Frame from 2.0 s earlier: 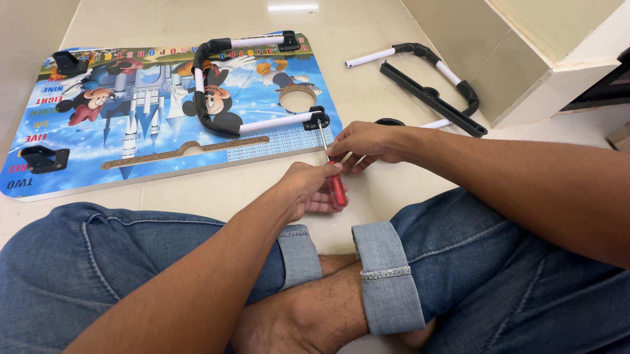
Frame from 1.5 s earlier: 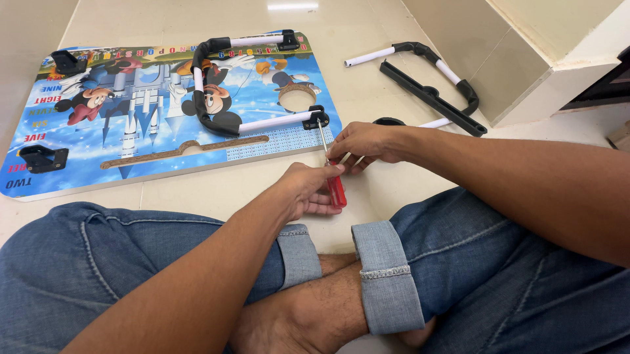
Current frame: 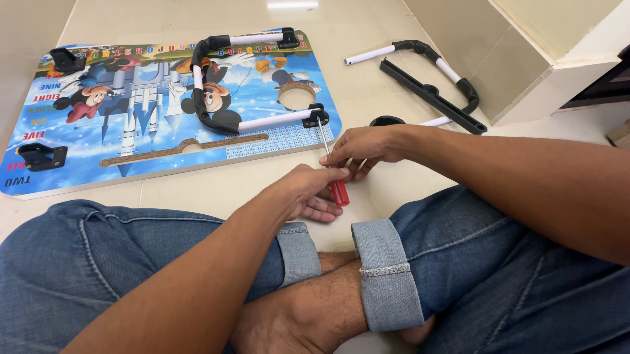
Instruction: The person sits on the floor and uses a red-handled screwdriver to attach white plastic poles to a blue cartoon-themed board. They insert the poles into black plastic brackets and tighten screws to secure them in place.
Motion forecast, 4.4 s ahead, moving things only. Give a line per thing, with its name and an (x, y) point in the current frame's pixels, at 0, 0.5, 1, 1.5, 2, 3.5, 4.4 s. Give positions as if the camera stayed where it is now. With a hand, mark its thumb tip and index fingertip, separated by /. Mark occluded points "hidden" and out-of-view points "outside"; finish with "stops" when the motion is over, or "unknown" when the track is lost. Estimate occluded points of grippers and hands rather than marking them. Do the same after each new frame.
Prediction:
red-handled screwdriver: (331, 164) (330, 165) (334, 163) (338, 168) (337, 171) (330, 198) (330, 198)
left hand: (344, 170)/(338, 187) (344, 168)/(338, 183) (324, 159)/(324, 168) (328, 125)/(322, 134) (326, 123)/(321, 129) (332, 142)/(330, 156) (327, 141)/(330, 150)
right hand: (320, 161)/(336, 174) (321, 160)/(335, 175) (328, 158)/(337, 168) (327, 168)/(345, 168) (328, 171)/(343, 170) (336, 168)/(345, 173) (371, 125)/(380, 127)

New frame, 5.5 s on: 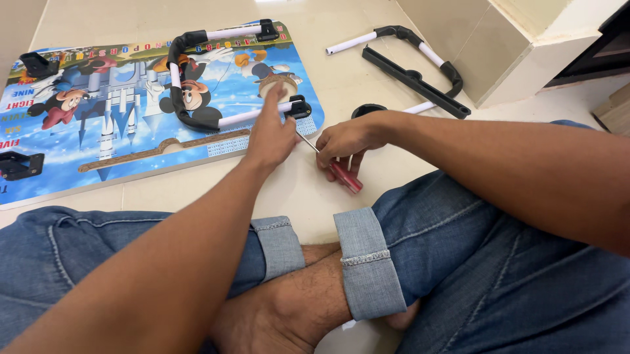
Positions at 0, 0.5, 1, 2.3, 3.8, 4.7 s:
red-handled screwdriver: (328, 161) (331, 166) (335, 165) (308, 132) (327, 150) (325, 149)
blue cartoon board with attached leg: (156, 106) (151, 109) (157, 106) (180, 91) (183, 88) (197, 74)
left hand: (287, 120)/(277, 83) (293, 120)/(290, 99) (301, 132)/(295, 103) (154, 117)/(168, 131) (286, 138)/(198, 112) (219, 138)/(208, 109)
right hand: (324, 165)/(326, 171) (335, 174)/(335, 180) (338, 176)/(337, 180) (308, 148)/(306, 147) (330, 167)/(332, 160) (328, 167)/(332, 162)

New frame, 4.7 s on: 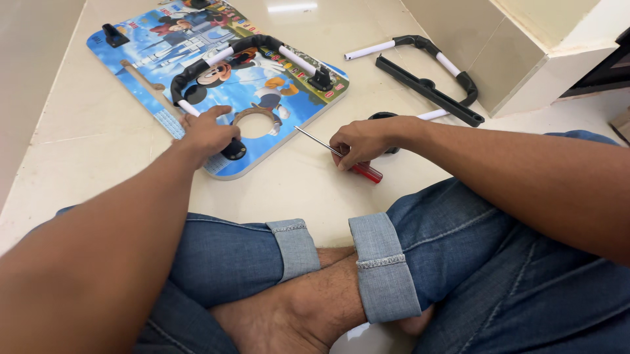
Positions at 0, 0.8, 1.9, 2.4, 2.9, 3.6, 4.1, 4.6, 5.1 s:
red-handled screwdriver: (340, 154) (328, 140) (326, 137) (333, 124) (331, 137) (337, 131) (327, 127) (317, 116) (349, 92)
blue cartoon board with attached leg: (219, 79) (206, 86) (202, 91) (215, 85) (232, 88) stops
left hand: (237, 140)/(227, 112) (248, 131)/(236, 138) (191, 161)/(170, 140) (190, 155)/(170, 131) (181, 156)/(163, 119) (286, 181)/(289, 140) (287, 186)/(290, 137) (288, 182)/(284, 142) (285, 169)/(287, 130)
right hand: (343, 171)/(347, 167) (331, 156)/(330, 149) (327, 155)/(327, 147) (327, 138)/(331, 133) (327, 150)/(333, 145) (330, 136)/(327, 139) (318, 129)/(317, 134) (324, 120)/(321, 107) (364, 63)/(370, 51)

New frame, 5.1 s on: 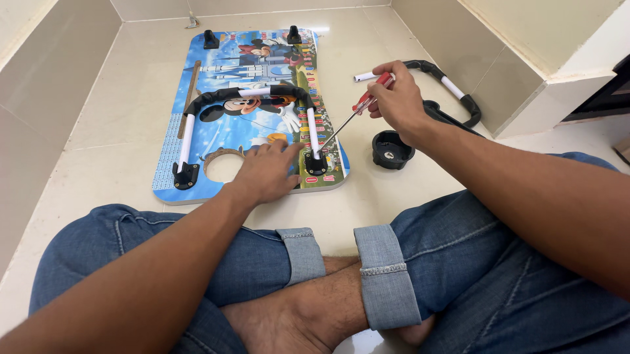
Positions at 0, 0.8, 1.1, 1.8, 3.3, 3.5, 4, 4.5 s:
red-handled screwdriver: (356, 112) (352, 131) (340, 142) (338, 140) (322, 171) (318, 174) (319, 175) (314, 171)
blue cartoon board with attached leg: (250, 104) (238, 108) (236, 108) (247, 97) (251, 92) stops
left hand: (295, 182)/(298, 145) (314, 161)/(300, 140) (307, 167)/(240, 134) (289, 167)/(260, 137) (296, 164)/(280, 161) (298, 163)/(299, 171) (299, 166)/(301, 171) (306, 166)/(309, 173)
right hand: (371, 87)/(376, 76) (366, 111)/(369, 105) (352, 117)/(355, 112) (354, 115)/(357, 110) (338, 185)/(336, 178) (334, 188)/(331, 180) (334, 182)/(332, 186) (337, 193)/(335, 171)

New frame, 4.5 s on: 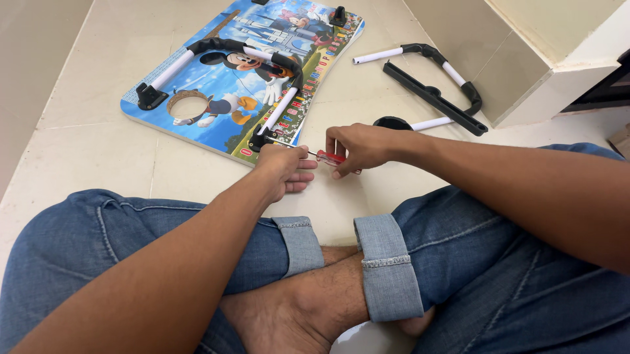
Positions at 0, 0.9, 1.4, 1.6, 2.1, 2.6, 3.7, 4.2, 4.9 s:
left hand: (305, 149)/(308, 156) (316, 141)/(315, 163) (312, 150)/(317, 157) (310, 142)/(313, 161) (303, 145)/(314, 151) (310, 143)/(315, 156) (310, 150)/(313, 157) (327, 143)/(320, 167) (326, 140)/(323, 166)
right hand: (339, 178)/(337, 155) (333, 172)/(341, 157) (329, 164)/(336, 177) (330, 173)/(346, 165) (332, 167)/(335, 175) (332, 169)/(335, 149) (335, 170)/(340, 175) (337, 181)/(346, 157) (339, 175)/(347, 154)

